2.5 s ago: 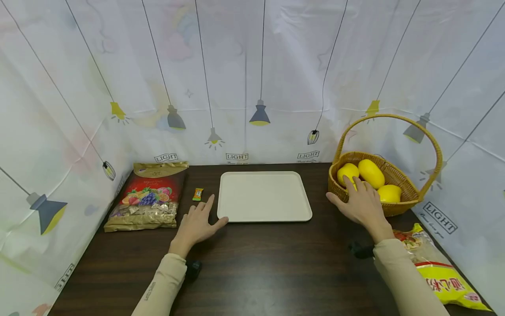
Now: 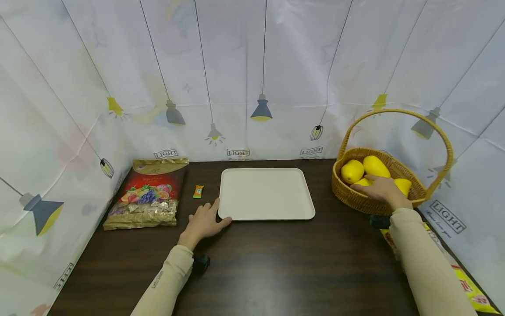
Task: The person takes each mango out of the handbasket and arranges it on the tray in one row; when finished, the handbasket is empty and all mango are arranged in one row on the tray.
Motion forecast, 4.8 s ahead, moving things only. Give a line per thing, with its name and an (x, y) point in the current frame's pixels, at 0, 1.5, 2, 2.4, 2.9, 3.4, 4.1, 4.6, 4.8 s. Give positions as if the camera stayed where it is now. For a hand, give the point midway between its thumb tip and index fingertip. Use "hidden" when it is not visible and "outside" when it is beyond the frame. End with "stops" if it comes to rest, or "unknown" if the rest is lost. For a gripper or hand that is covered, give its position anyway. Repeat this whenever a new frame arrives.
yellow mango: (364, 185) (334, 171) (297, 181) (282, 190) (270, 193) (252, 191) (229, 186) stops
right hand: (364, 179) (339, 163) (302, 173) (286, 183) (274, 186) (257, 186) (235, 184) stops

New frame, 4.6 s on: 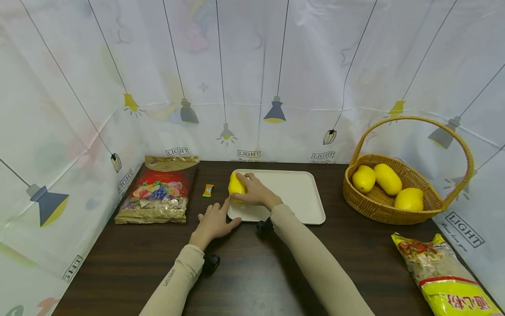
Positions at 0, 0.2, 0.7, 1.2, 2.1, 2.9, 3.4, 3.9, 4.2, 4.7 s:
yellow mango: (409, 200) (409, 200) (409, 200) (409, 200) (409, 200) (409, 200) (409, 200) (400, 197) stops
right hand: (243, 183) (244, 183) (265, 178) (310, 172) (397, 179) (402, 184) (399, 185) (398, 190) stops

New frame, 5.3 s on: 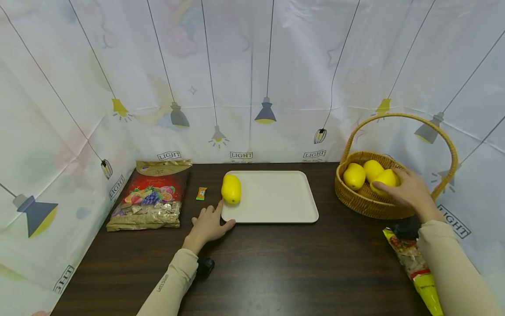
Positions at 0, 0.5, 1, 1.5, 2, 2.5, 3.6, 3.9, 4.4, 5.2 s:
yellow mango: (385, 182) (363, 173) (323, 173) (294, 184) (282, 196) (270, 195) (252, 191) stops
right hand: (388, 174) (366, 167) (328, 168) (298, 180) (286, 190) (275, 190) (257, 187) (255, 186) (261, 183) (302, 170)

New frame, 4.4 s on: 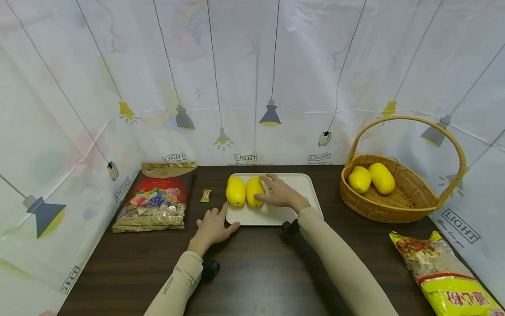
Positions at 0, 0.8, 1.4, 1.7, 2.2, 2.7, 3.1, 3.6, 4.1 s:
yellow mango: (359, 179) (359, 179) (359, 179) (359, 179) (361, 178) (360, 178) (359, 178) (359, 179) (366, 171)
right hand: (266, 185) (307, 173) (352, 164) (360, 167) (361, 170) (359, 172) (358, 172) (359, 174) (365, 169)

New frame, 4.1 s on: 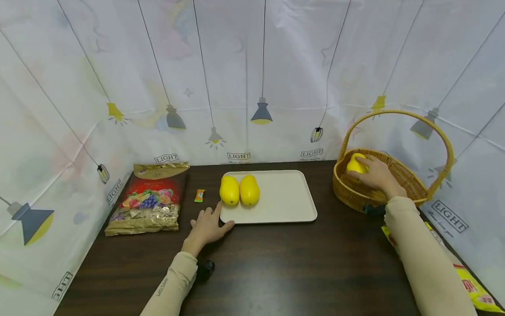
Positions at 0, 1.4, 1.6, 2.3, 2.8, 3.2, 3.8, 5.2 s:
yellow mango: (357, 166) (327, 167) (316, 170) (287, 189) (280, 190) (271, 189) stops
right hand: (357, 164) (328, 167) (318, 170) (292, 189) (284, 190) (276, 191) (274, 191) (315, 169)

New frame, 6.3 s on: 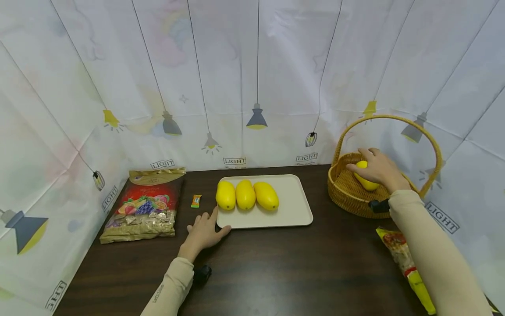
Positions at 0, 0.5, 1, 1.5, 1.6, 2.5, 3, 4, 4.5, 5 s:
yellow mango: (366, 176) (366, 176) (366, 176) (364, 174) (364, 174) (362, 167) (362, 162) (339, 167) (310, 180) (294, 188)

